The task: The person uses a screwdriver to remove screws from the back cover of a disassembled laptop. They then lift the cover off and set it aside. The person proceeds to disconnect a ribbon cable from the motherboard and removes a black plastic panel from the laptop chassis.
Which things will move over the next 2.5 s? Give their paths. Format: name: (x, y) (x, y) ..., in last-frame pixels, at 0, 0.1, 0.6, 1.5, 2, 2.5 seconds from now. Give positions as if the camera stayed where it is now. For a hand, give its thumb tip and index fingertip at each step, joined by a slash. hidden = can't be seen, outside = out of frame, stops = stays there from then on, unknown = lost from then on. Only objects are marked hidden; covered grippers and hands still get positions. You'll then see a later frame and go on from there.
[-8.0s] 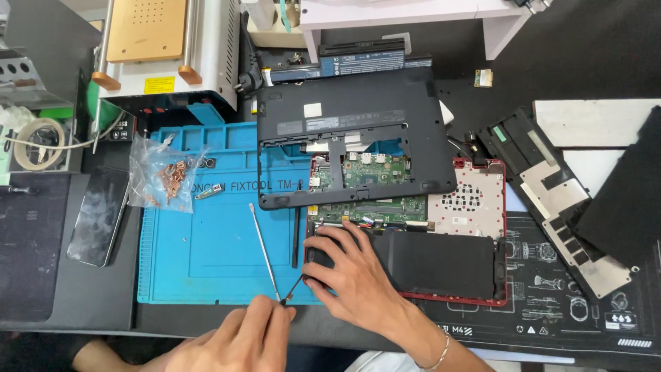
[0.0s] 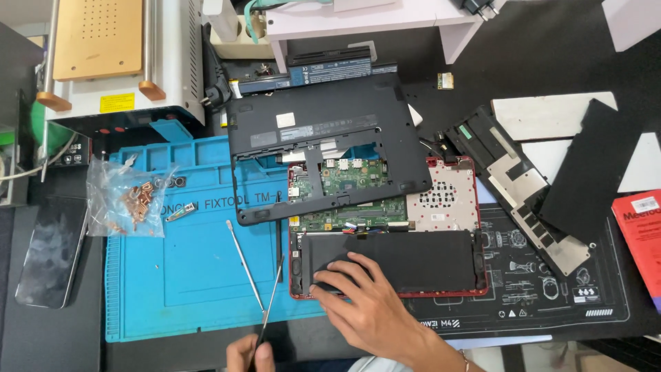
black-handled screwdriver: (266, 314) (275, 295) (279, 258) (348, 274) (384, 277) (420, 290)
left hand: (270, 333)/(262, 334) (277, 315)/(267, 316) (289, 283)/(273, 277) (342, 293)/(332, 277) (362, 293)/(358, 281) (399, 304)/(393, 293)
right hand: (327, 310)/(316, 292) (330, 309)/(315, 291) (355, 319)/(346, 306) (479, 294)/(486, 226) (497, 282)/(510, 232) (513, 270)/(517, 242)

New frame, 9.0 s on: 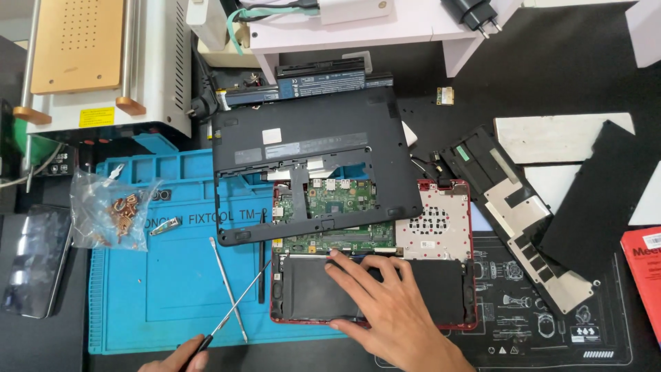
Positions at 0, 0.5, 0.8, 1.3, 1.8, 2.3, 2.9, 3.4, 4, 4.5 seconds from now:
black-handled screwdriver: hidden (239, 319) (243, 313) (210, 318) (303, 308) (341, 297) (338, 299) (331, 299) (317, 299) (310, 296)
right hand: (335, 331)/(333, 268) (362, 334)/(360, 264) (369, 328)/(362, 258) (373, 330)/(370, 257) (374, 329)/(372, 267) (419, 326)/(416, 261) (422, 328)/(408, 249) (422, 327)/(408, 253) stops

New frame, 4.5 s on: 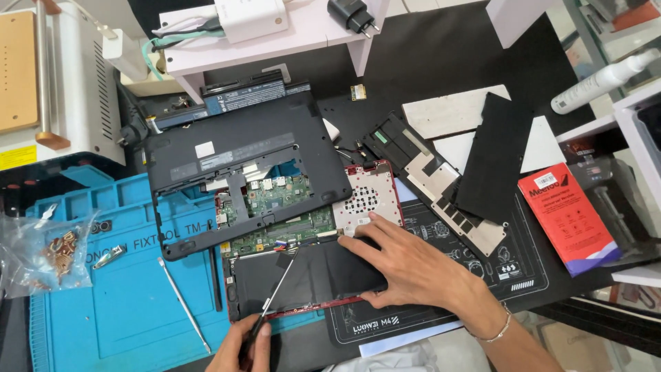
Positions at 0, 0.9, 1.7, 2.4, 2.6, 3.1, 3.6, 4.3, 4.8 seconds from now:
black-handled screwdriver: (268, 304) (137, 339) (156, 338) (150, 317) stops
black laptop back cover: (246, 172) (246, 172) (245, 176) (307, 235) (317, 249) (312, 257) (315, 266) (312, 254) (314, 246)
left hand: (264, 323)/(257, 316) (142, 368)/(131, 361) (163, 366)/(144, 364) (214, 299)/(199, 275) (221, 296)/(209, 274) (216, 304)/(207, 284) (228, 312)/(214, 310) (220, 298)/(210, 292) (224, 289)/(214, 287)
right hand: (365, 302)/(344, 237) (316, 251)/(301, 226) (302, 229)/(298, 210) (369, 304)/(368, 284) (374, 322)/(374, 302) (372, 323)/(375, 306) (368, 321)/(371, 308) (397, 265)/(414, 233) (399, 256)/(412, 225)

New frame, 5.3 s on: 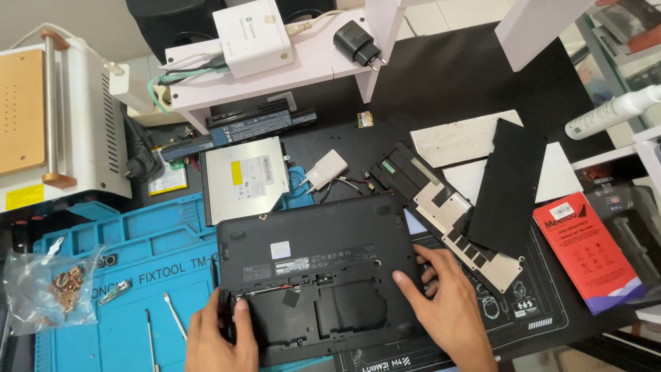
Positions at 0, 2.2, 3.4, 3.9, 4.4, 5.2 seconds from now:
black laptop back cover: (318, 277) (336, 323) (118, 323) stops
right hand: (398, 275)/(415, 247) (425, 308)/(441, 277) (269, 244)/(267, 236) (273, 232)/(273, 236) (282, 230)/(272, 231) (279, 226)/(275, 223)

